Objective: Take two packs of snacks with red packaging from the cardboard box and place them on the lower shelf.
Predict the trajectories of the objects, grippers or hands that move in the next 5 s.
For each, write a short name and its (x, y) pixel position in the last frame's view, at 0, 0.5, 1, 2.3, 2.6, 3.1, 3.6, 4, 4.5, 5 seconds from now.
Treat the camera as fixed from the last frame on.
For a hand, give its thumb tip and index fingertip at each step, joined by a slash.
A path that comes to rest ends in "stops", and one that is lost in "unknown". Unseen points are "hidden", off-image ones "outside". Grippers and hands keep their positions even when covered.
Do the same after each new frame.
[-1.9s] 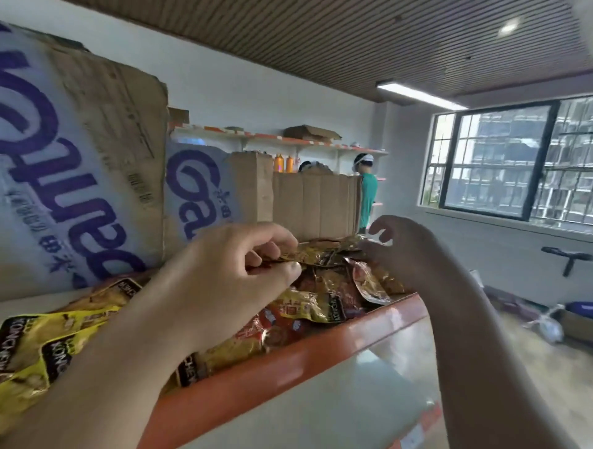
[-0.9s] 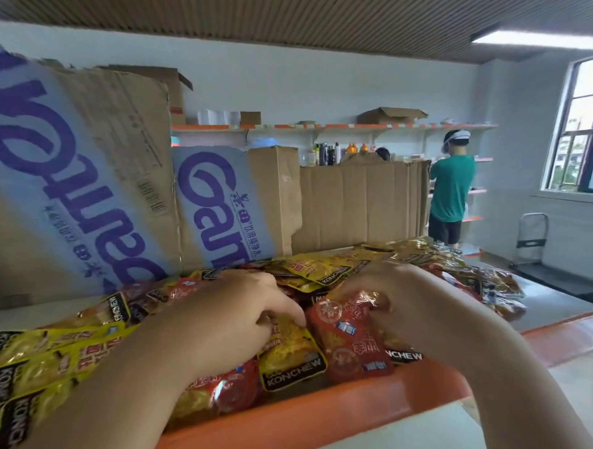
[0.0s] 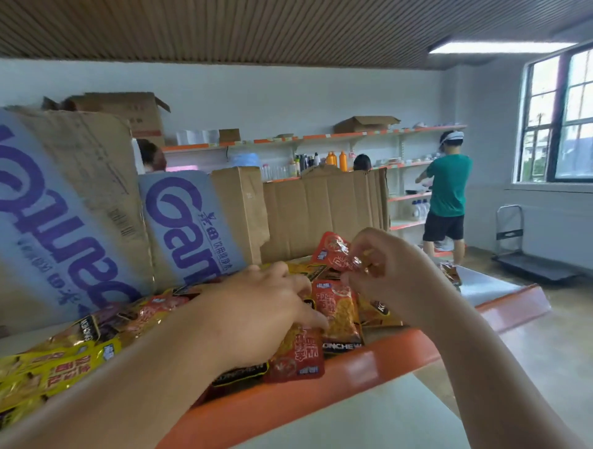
red snack pack: (298, 350) (330, 278) (148, 303) hidden hidden hidden outside outside outside outside
red snack pack: (338, 254) (384, 238) (259, 244) hidden hidden outside outside outside outside outside
left hand: (270, 308)/(343, 305) (329, 318)/(331, 242) (170, 342)/(125, 259) unknown
right hand: (340, 280)/(351, 261) (382, 268)/(397, 246) (243, 290)/(273, 249) unknown

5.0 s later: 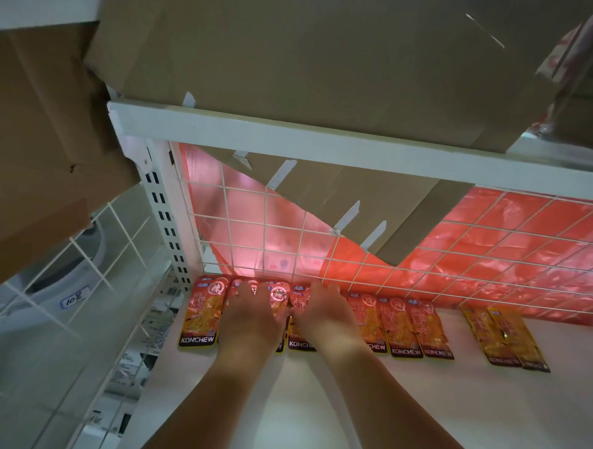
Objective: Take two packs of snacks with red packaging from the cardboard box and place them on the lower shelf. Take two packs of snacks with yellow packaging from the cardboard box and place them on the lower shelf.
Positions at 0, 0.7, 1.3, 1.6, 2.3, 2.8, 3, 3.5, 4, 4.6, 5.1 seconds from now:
red snack pack: (278, 304) (280, 303) (266, 310) stops
left hand: (289, 302)/(266, 283) (284, 309)/(277, 291) (468, 326)/(471, 300) unknown
right hand: (290, 304)/(308, 287) (300, 305)/(312, 289) (481, 324)/(480, 296) unknown

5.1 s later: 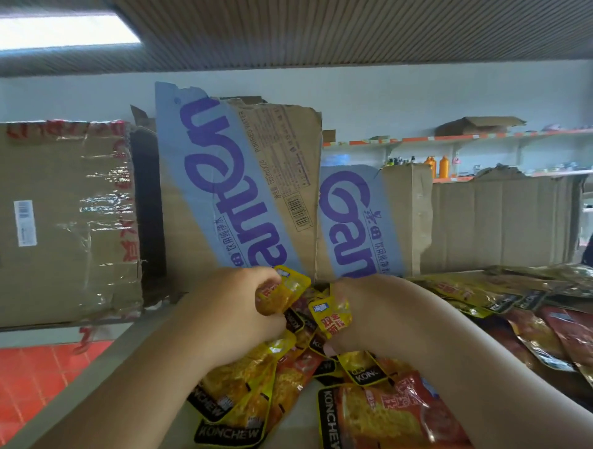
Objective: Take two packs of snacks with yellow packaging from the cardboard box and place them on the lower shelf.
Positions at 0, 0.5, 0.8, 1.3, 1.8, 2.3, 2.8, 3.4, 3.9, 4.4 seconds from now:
yellow snack pack: (281, 291) (264, 236) (243, 211) outside hidden outside outside outside outside outside
yellow snack pack: (341, 331) (348, 232) (368, 195) hidden hidden outside outside outside outside outside
left hand: (288, 316)/(288, 276) (266, 271)/(257, 227) (241, 259)/(224, 206) outside unknown
right hand: (321, 349)/(332, 299) (334, 257)/(341, 218) (351, 221)/(365, 170) outside unknown

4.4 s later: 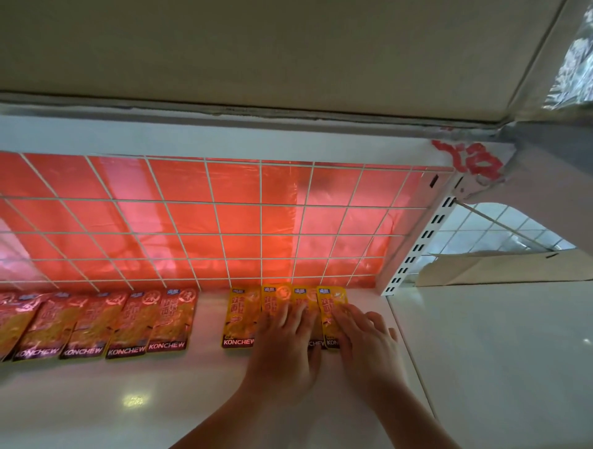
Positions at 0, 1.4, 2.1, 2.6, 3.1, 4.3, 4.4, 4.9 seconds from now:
yellow snack pack: (308, 315) (299, 316) stops
yellow snack pack: (333, 315) (328, 305) (324, 304) (324, 305) (325, 303) (324, 311) stops
left hand: (317, 346)/(312, 312) (273, 338)/(264, 311) (260, 342)/(267, 308) (263, 340)/(266, 309) (265, 339)/(262, 308) unknown
right hand: (338, 328)/(335, 311) (304, 347)/(303, 320) (306, 337)/(299, 315) (305, 335)/(298, 313) (298, 335)/(300, 307) unknown

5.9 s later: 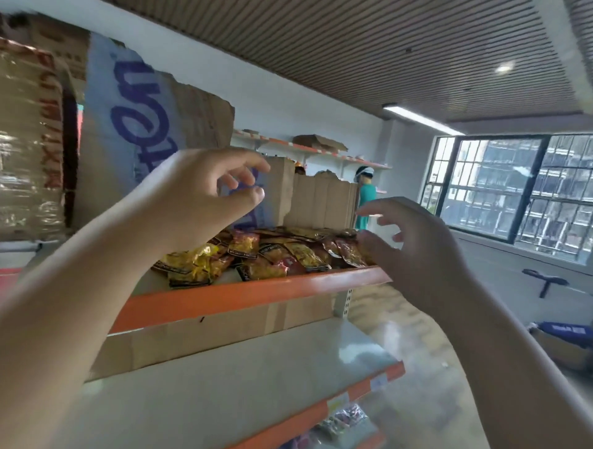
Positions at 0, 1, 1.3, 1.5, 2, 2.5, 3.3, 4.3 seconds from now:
yellow snack pack: (190, 259) (183, 254) (245, 239) (254, 239) (237, 212) (11, 237) hidden outside
yellow snack pack: hidden (305, 242) (301, 252) (302, 247) (300, 205) (196, 201) outside outside
left hand: (262, 185)/(273, 164) (214, 263)/(206, 231) (275, 249)/(268, 221) (283, 248)/(275, 216) (282, 233)/(270, 198) (148, 265)/(75, 199) unknown
right hand: (359, 231)/(352, 209) (304, 251)/(305, 238) (304, 263)/(304, 250) (307, 258)/(307, 246) (297, 225)/(304, 215) (192, 233)/(203, 216) unknown

